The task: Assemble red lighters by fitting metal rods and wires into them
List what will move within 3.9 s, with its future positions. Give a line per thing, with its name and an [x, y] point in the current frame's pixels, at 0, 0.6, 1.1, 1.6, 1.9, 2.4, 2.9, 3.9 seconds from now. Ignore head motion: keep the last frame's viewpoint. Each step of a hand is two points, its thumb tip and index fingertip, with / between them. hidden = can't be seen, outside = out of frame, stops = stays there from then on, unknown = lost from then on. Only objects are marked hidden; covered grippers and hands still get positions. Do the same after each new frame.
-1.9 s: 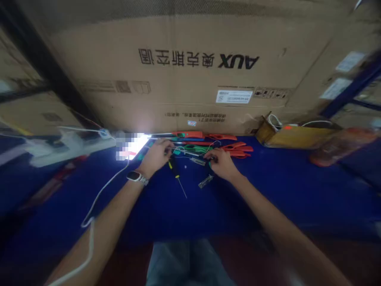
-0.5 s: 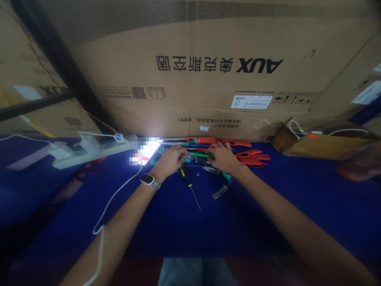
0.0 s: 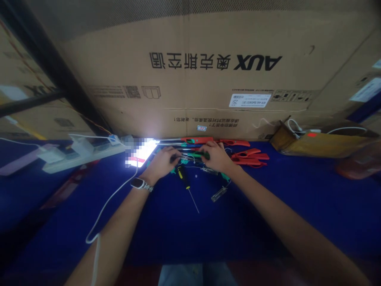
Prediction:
red lighter shell: [251, 157] [251, 157] [244, 159] [238, 157] [225, 154] [185, 154] [175, 146] hidden
silver metal rod: hidden hidden hidden hidden hidden hidden [178, 155] [195, 115]
dark red lighter shell: [248, 163] [248, 163] [238, 162] [251, 169] [258, 173] stops
left hand: [178, 157]/[182, 157] [178, 158]/[181, 156] [221, 162]/[224, 161] [234, 155]/[236, 155] [220, 149]/[221, 149] [176, 152]/[176, 152] [161, 146]/[163, 146] unknown
right hand: [202, 157]/[199, 153] [197, 160]/[196, 157] [247, 167]/[242, 161] [247, 156]/[241, 155] [236, 153]/[231, 150] [196, 153]/[193, 149] [185, 161]/[184, 157] [194, 128]/[196, 134]

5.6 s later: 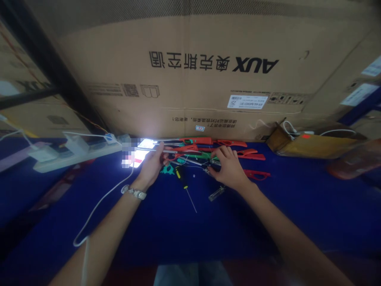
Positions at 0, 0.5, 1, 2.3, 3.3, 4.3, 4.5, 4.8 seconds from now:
red lighter shell: [186, 149] [184, 149] [178, 148] [181, 144] [183, 140] [187, 149] [183, 150] [183, 149]
silver metal rod: [163, 151] [162, 151] [152, 150] [155, 148] [156, 148] [156, 151] stops
igniter with white wires: hidden [208, 158] [207, 150] [202, 155] [202, 152] [202, 150] [196, 159] [199, 164]
left hand: [167, 142]/[171, 152] [166, 141]/[169, 151] [152, 136]/[158, 150] [154, 138]/[161, 147] [154, 136]/[163, 145] [165, 141]/[166, 149] stops
right hand: [210, 166]/[211, 159] [212, 164]/[212, 160] [209, 155]/[210, 158] [207, 159]/[206, 158] [201, 160]/[205, 153] [199, 152]/[203, 149] [191, 164]/[197, 156] [191, 161]/[194, 158]

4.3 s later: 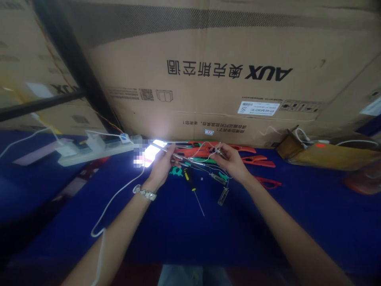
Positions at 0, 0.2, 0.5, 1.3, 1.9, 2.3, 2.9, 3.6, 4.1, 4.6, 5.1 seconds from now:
red lighter shell: [198, 152] [193, 153] [194, 151] [205, 159] [202, 162] [196, 166] [195, 163] [196, 160] [195, 160] [192, 164] [193, 169]
silver metal rod: [168, 152] [167, 152] [166, 153] [175, 155] [176, 155] [174, 153] [172, 155] [165, 151] [167, 152] [167, 152] [175, 155]
igniter with white wires: [212, 153] [206, 162] [210, 168] [206, 177] [205, 175] [199, 175] [210, 160] [210, 163] [211, 164] [207, 166] [206, 168]
left hand: [177, 143]/[177, 151] [176, 143]/[177, 152] [175, 142]/[175, 153] [184, 147]/[195, 156] [183, 147]/[194, 159] [185, 147]/[194, 160] [178, 144]/[187, 160] [175, 143]/[180, 158] [174, 145]/[180, 159] [175, 145]/[180, 160] [183, 148]/[188, 163]
right hand: [209, 155]/[213, 152] [202, 166]/[207, 159] [202, 164]/[204, 161] [200, 167]/[201, 168] [199, 166]/[198, 166] [186, 180]/[194, 164] [201, 157]/[203, 164] [200, 164]/[204, 172] [202, 167]/[206, 173] [200, 167]/[197, 164] [195, 168]/[195, 171]

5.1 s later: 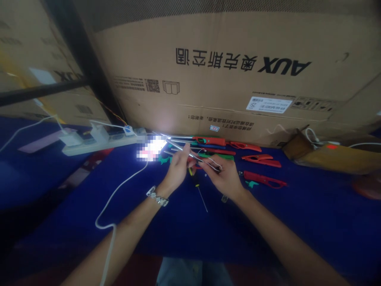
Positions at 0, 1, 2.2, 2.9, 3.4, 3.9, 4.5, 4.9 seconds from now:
red lighter shell: [199, 164] [214, 187] [209, 202] [209, 197] [208, 194] [208, 189] [209, 185] [201, 193]
silver metal rod: [182, 149] [189, 144] [187, 150] [187, 153] [188, 153] [189, 149] stops
igniter with white wires: [212, 164] [211, 166] [213, 164] [215, 160] [217, 165] [219, 166] [218, 171] [221, 165]
left hand: [190, 142]/[194, 158] [202, 152]/[200, 169] [202, 150]/[201, 171] [200, 147]/[201, 174] [201, 147]/[201, 175] [193, 144]/[195, 164] [196, 144]/[190, 163] [195, 143]/[204, 151]
right hand: [201, 164]/[200, 166] [196, 168]/[206, 167] [200, 168]/[205, 165] [203, 163]/[202, 158] [205, 164]/[202, 160] [208, 164]/[205, 159] [206, 166]/[204, 163] [209, 161]/[207, 157]

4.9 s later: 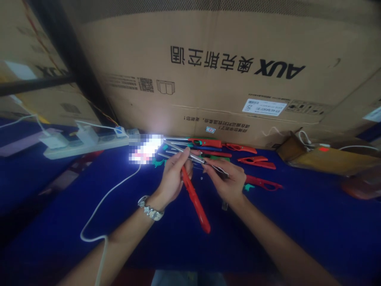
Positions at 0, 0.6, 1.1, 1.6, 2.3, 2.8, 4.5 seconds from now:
silver metal rod: [183, 152] [186, 154] [184, 154] [182, 150] [174, 146] [181, 151] hidden
igniter with white wires: [217, 169] [220, 167] [218, 174] [214, 172] [213, 164] [210, 161] [208, 165]
left hand: [190, 146]/[200, 155] [190, 150]/[201, 156] [189, 147]/[184, 171] [187, 147]/[189, 160] [185, 148]/[189, 154] [188, 149]/[196, 150] unknown
right hand: [205, 166]/[202, 161] [206, 166]/[206, 160] [202, 170]/[201, 165] [200, 169]/[198, 166] [199, 163]/[196, 170] [203, 160]/[203, 167] [205, 166]/[207, 169]

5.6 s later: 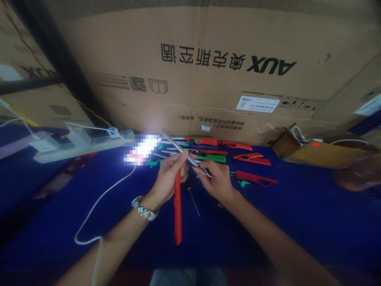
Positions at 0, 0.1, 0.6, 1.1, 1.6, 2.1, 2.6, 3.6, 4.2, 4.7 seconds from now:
red lighter shell: [178, 208] [181, 206] [181, 208] [187, 203] [188, 194] [190, 193] [193, 194] [191, 197] [202, 185] [202, 185]
silver metal rod: [179, 149] [181, 150] [179, 146] [177, 144] [172, 151] [172, 151] [173, 152] [181, 156] [194, 158] hidden
igniter with white wires: [204, 171] [204, 172] [205, 173] [202, 163] [196, 161] [196, 158] [198, 165] [207, 164] [213, 162] [208, 164]
left hand: [190, 152]/[196, 159] [190, 150]/[194, 161] [188, 153]/[193, 161] [186, 150]/[192, 157] [177, 146]/[184, 152] [174, 147]/[183, 153] [179, 149]/[184, 157] [192, 155]/[188, 169] [195, 160]/[195, 148] [200, 162]/[195, 163]
right hand: [194, 169]/[196, 172] [193, 171]/[194, 173] [192, 172]/[194, 175] [186, 171]/[196, 170] [200, 156]/[194, 166] [197, 157]/[194, 153] [187, 167]/[187, 171] [194, 159]/[195, 164] [201, 154]/[201, 159] [207, 148]/[203, 157]

